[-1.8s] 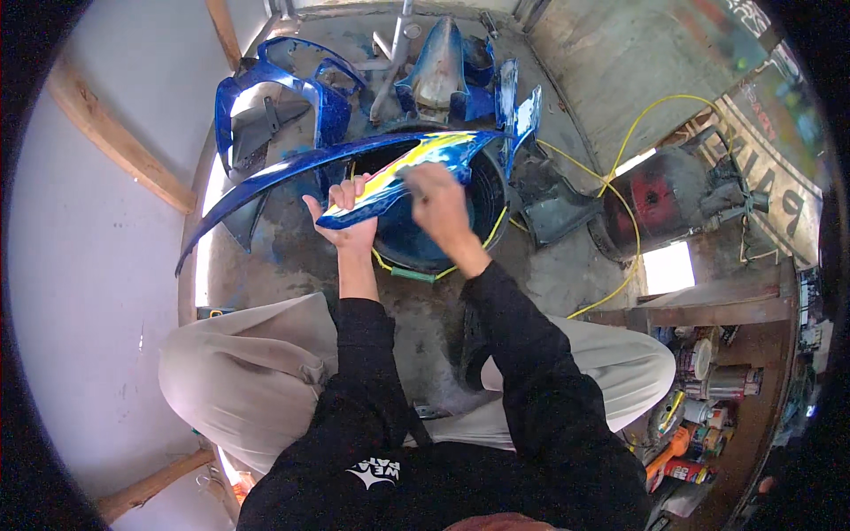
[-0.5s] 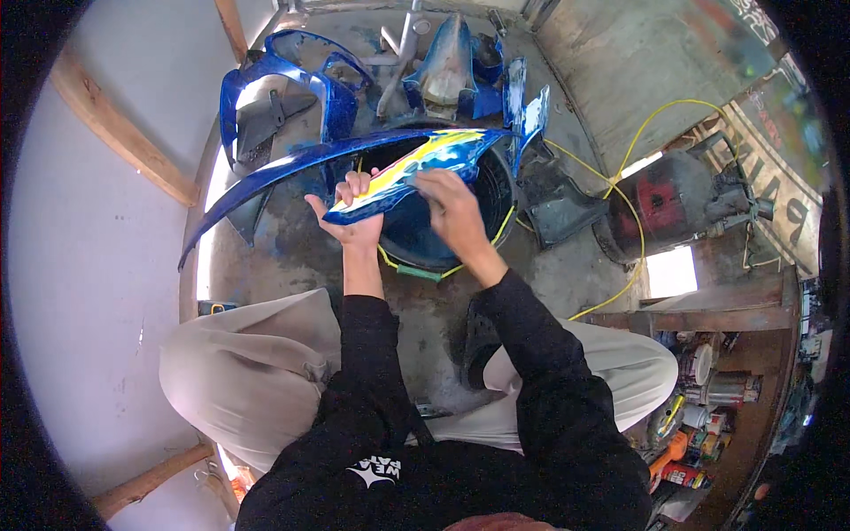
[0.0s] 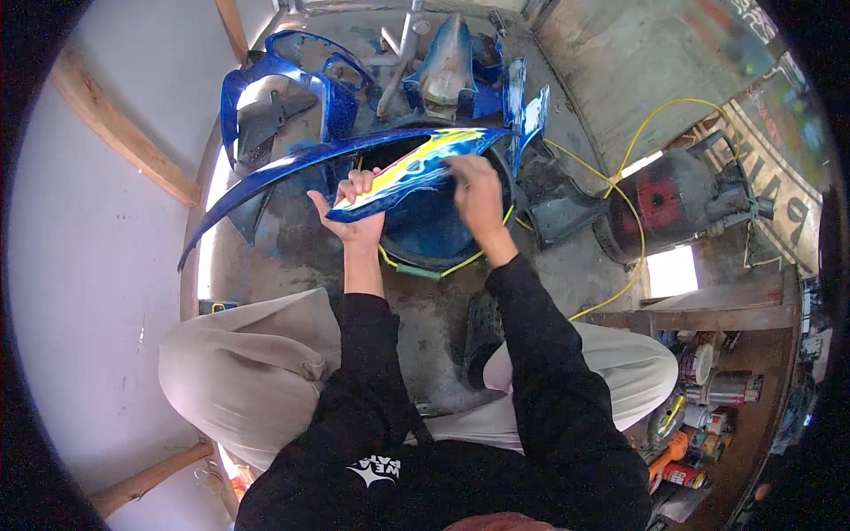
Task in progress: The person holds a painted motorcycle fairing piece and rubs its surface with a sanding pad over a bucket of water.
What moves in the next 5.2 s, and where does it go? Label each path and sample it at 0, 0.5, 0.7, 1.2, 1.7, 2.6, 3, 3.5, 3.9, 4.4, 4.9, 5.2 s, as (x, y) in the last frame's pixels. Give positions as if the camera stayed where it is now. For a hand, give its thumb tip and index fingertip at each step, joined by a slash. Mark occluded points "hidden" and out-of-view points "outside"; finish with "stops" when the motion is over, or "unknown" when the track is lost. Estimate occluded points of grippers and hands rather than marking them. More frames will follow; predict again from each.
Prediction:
small grey sanding pad: (453, 169) (475, 163) (408, 189) (416, 182) (468, 163) (476, 165) (473, 163) (439, 173) (434, 177) (399, 187) (434, 176) (420, 182)
right hand: (459, 172)/(447, 159) (473, 162)/(462, 151) (434, 192)/(416, 176) (436, 182)/(419, 167) (463, 164)/(456, 154) (474, 165)/(463, 152) (471, 165)/(462, 152) (448, 176)/(436, 164) (441, 183)/(429, 170) (422, 188)/(406, 174) (450, 180)/(435, 165) (442, 179)/(429, 166)

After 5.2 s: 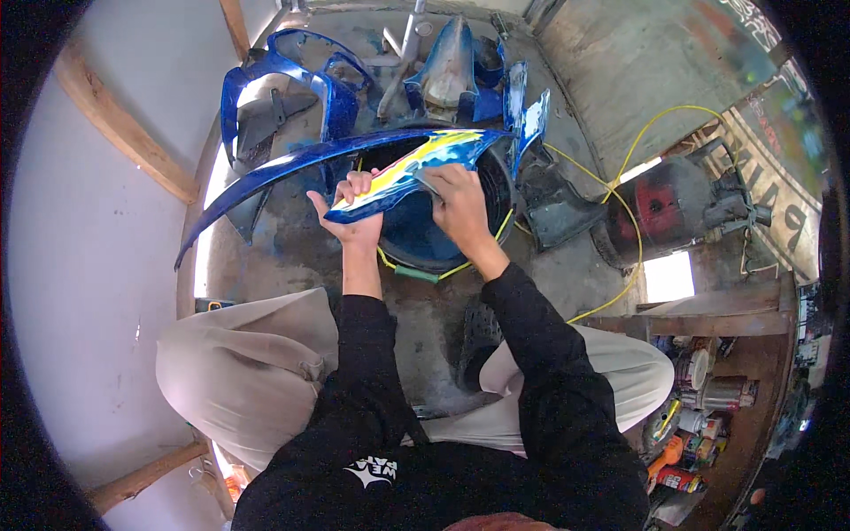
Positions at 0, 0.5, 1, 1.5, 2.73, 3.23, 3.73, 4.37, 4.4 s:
blue fairing with yellow stripe: (397, 171) (407, 168) (410, 169) (400, 169) (411, 167) (401, 170) (401, 167) (412, 169) (414, 171)
small grey sanding pad: (428, 182) (477, 166) (474, 173) (438, 177) (488, 164) (435, 180) (487, 172) (475, 170) (477, 171)
right hand: (449, 181)/(436, 167) (475, 171)/(466, 160) (475, 178)/(464, 160) (456, 180)/(441, 164) (490, 170)/(486, 155) (444, 186)/(429, 168) (488, 170)/(487, 159) (477, 169)/(472, 154) (476, 169)/(471, 154)

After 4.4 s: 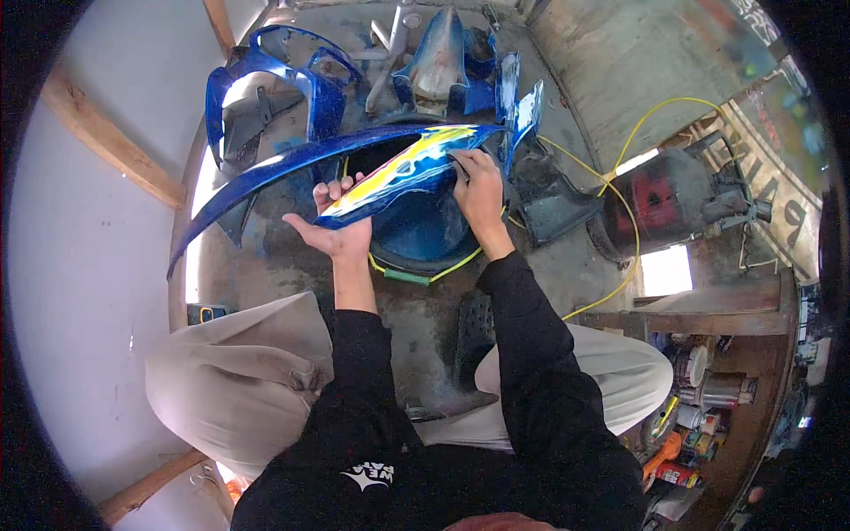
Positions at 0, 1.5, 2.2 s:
small grey sanding pad: (458, 166) (442, 170) (440, 212)
right hand: (458, 164)/(452, 149) (449, 172)/(439, 158) (433, 218)/(446, 204)

